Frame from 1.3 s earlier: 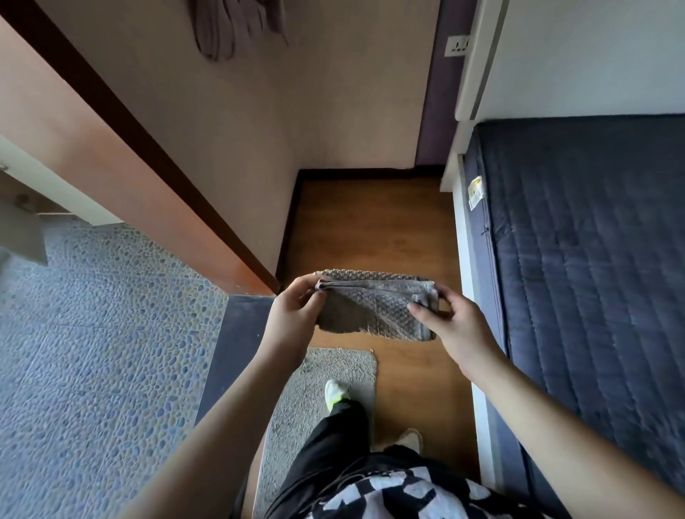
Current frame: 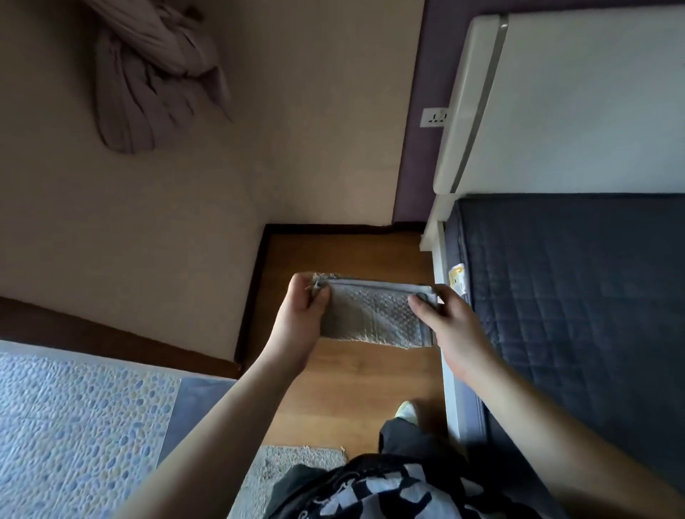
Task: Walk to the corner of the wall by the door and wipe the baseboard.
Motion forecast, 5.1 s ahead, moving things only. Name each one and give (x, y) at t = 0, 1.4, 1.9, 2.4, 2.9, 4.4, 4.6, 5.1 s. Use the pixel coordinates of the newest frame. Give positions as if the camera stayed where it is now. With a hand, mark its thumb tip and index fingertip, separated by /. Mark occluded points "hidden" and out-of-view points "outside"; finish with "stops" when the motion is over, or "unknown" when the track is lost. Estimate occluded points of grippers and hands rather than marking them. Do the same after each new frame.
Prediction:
gray textured cloth: (375, 311) (306, 159) (325, 138) (323, 133) (310, 145) (298, 146) stops
left hand: (325, 287)/(326, 282) (291, 151)/(293, 156) (303, 133)/(314, 151) (302, 122)/(313, 139) (294, 140)/(293, 140) (289, 160)/(279, 137) (286, 154)/(281, 133) (288, 160)/(283, 135)
right hand: (408, 295)/(409, 295) (307, 140)/(309, 144) (329, 122)/(326, 122) (327, 116)/(321, 117) (319, 132)/(308, 123) (305, 134)/(299, 130) (304, 137)/(296, 131) (310, 147)/(298, 142)

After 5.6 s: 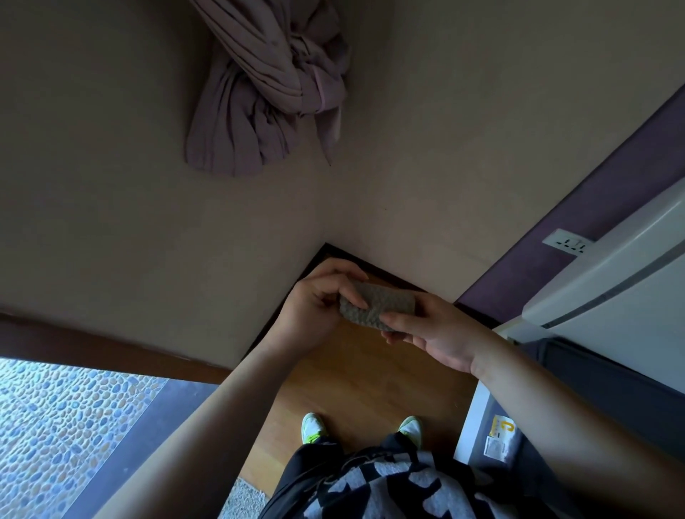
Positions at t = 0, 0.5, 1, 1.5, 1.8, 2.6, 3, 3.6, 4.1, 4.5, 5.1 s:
gray textured cloth: (378, 304) (377, 300) (417, 304) (394, 290) (339, 275) (319, 230) (313, 269) (325, 279) (330, 262) (328, 257) (315, 277)
left hand: (358, 303)/(365, 299) (359, 300)/(363, 284) (406, 326)/(395, 292) (390, 308)/(376, 289) (328, 285)/(322, 274) (311, 245)/(298, 228) (304, 281)/(293, 269) (312, 317)/(297, 309) (323, 327)/(300, 317) (328, 333)/(302, 321) (328, 332)/(302, 320)
right hand: (379, 316)/(369, 306) (382, 316)/(383, 292) (435, 316)/(416, 305) (398, 307)/(395, 296) (340, 289)/(339, 276) (321, 242)/(310, 225) (312, 278)/(303, 265) (325, 285)/(326, 278) (330, 267)/(331, 261) (329, 262)/(332, 256) (316, 283)/(316, 276)

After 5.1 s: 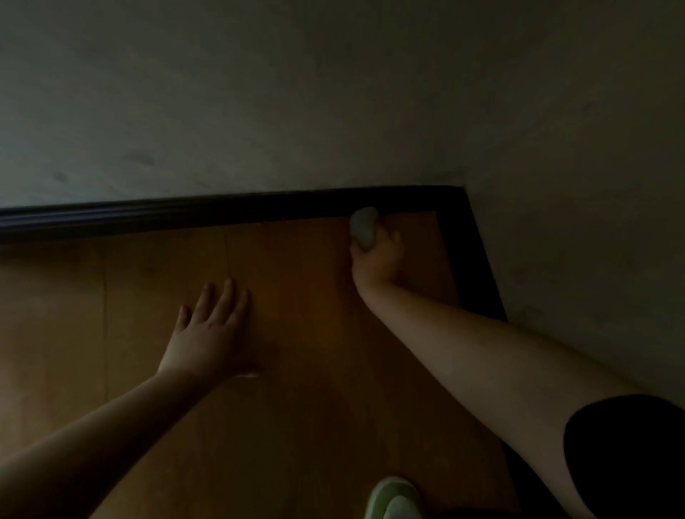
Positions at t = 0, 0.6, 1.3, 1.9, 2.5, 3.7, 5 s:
gray textured cloth: (364, 227) (392, 220) (354, 229) (291, 228) (175, 247) (21, 250) (414, 231)
left hand: (264, 369)/(240, 283) (228, 351)/(204, 280) (205, 365)/(165, 287) (146, 366)/(76, 297) (121, 360)/(72, 292) (44, 421)/outside (236, 345)/(232, 275)
right hand: (354, 240)/(369, 228) (374, 225)/(408, 222) (345, 241)/(364, 225) (274, 237)/(309, 226) (163, 264)/(191, 233) outside/(46, 249) (405, 241)/(431, 223)

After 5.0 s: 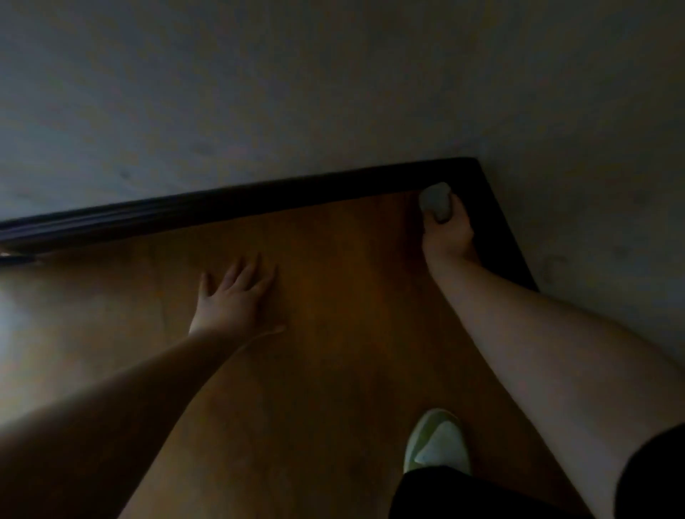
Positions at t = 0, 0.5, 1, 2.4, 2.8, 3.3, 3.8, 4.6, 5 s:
gray textured cloth: (436, 201) (460, 175) (387, 184) (237, 210) (302, 211) (236, 210) (130, 230) outside (62, 248)
left hand: (285, 324)/(272, 260) (288, 322)/(279, 256) (288, 321)/(278, 255) (200, 347)/(159, 280) (173, 351)/(146, 287) (141, 374)/(97, 298) (99, 385)/(37, 332) (45, 413)/outside (62, 408)/outside
right hand: (428, 211)/(450, 192) (455, 183)/(470, 172) (380, 197)/(397, 175) (224, 219)/(253, 193) (291, 223)/(313, 197) (220, 217)/(253, 197) (103, 246)/(144, 216) outside (66, 263)/(71, 228)

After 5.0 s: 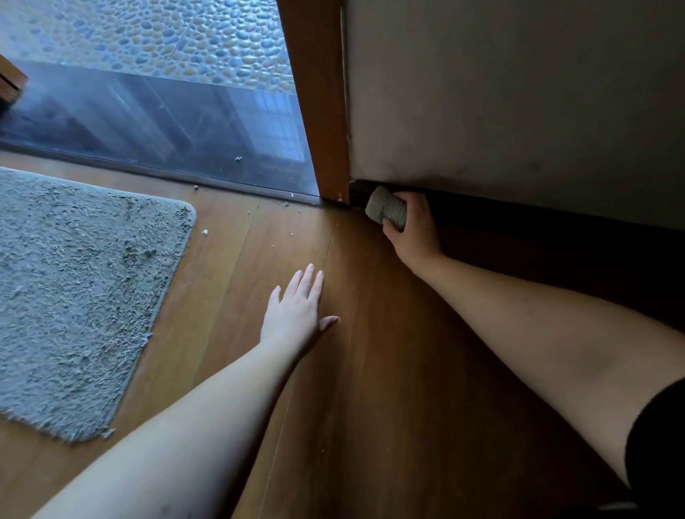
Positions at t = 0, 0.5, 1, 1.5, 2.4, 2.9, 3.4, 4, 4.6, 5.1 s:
gray textured cloth: (386, 208) (432, 217) (425, 218) (521, 231) (544, 232) outside outside outside outside (611, 227)
left hand: (338, 310)/(318, 265) (368, 305)/(356, 257) (404, 325)/(391, 269) (457, 311)/(450, 268) (477, 335)/(467, 277) (485, 345)/(505, 292) (508, 340)/(515, 279) (509, 345)/(524, 282) (508, 341)/(517, 287) (472, 319)/(454, 256)
right hand: (385, 218)/(396, 197) (429, 231)/(439, 208) (421, 229)/(432, 212) (515, 235)/(530, 222) (539, 236)/(554, 225) outside outside outside outside (601, 229)/(616, 224)

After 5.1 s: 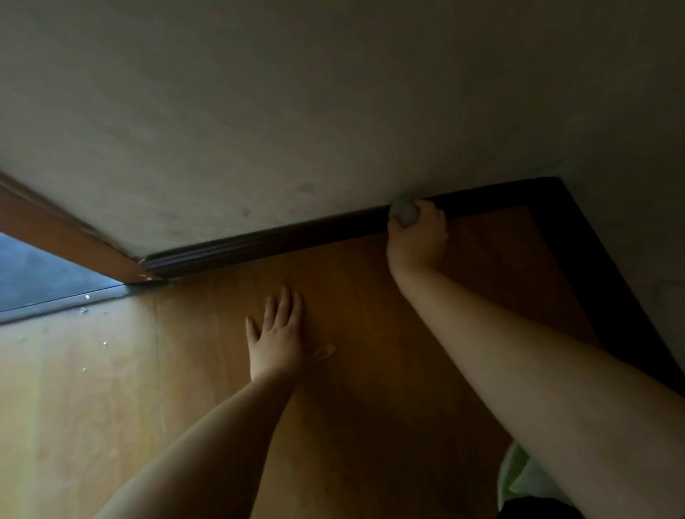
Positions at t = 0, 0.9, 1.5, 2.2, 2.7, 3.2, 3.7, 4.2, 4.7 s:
gray textured cloth: (404, 211) (317, 227) (242, 244) (148, 306) (398, 258) (508, 331) (499, 332) (503, 329) (541, 327)
left hand: (334, 341)/(295, 286) (268, 387)/(228, 328) (230, 405)/(194, 357) (228, 395)/(201, 349) (366, 354)/(364, 302) (426, 315)/(435, 282) (416, 324)/(430, 294) (416, 324)/(433, 288) (460, 295)/(472, 269)
right hand: (396, 216)/(407, 206) (309, 235)/(327, 220) (231, 261)/(250, 236) (156, 324)/(148, 298) (389, 269)/(409, 244) (496, 337)/(529, 324) (486, 343)/(525, 326) (489, 336)/(525, 323) (528, 334)/(557, 325)

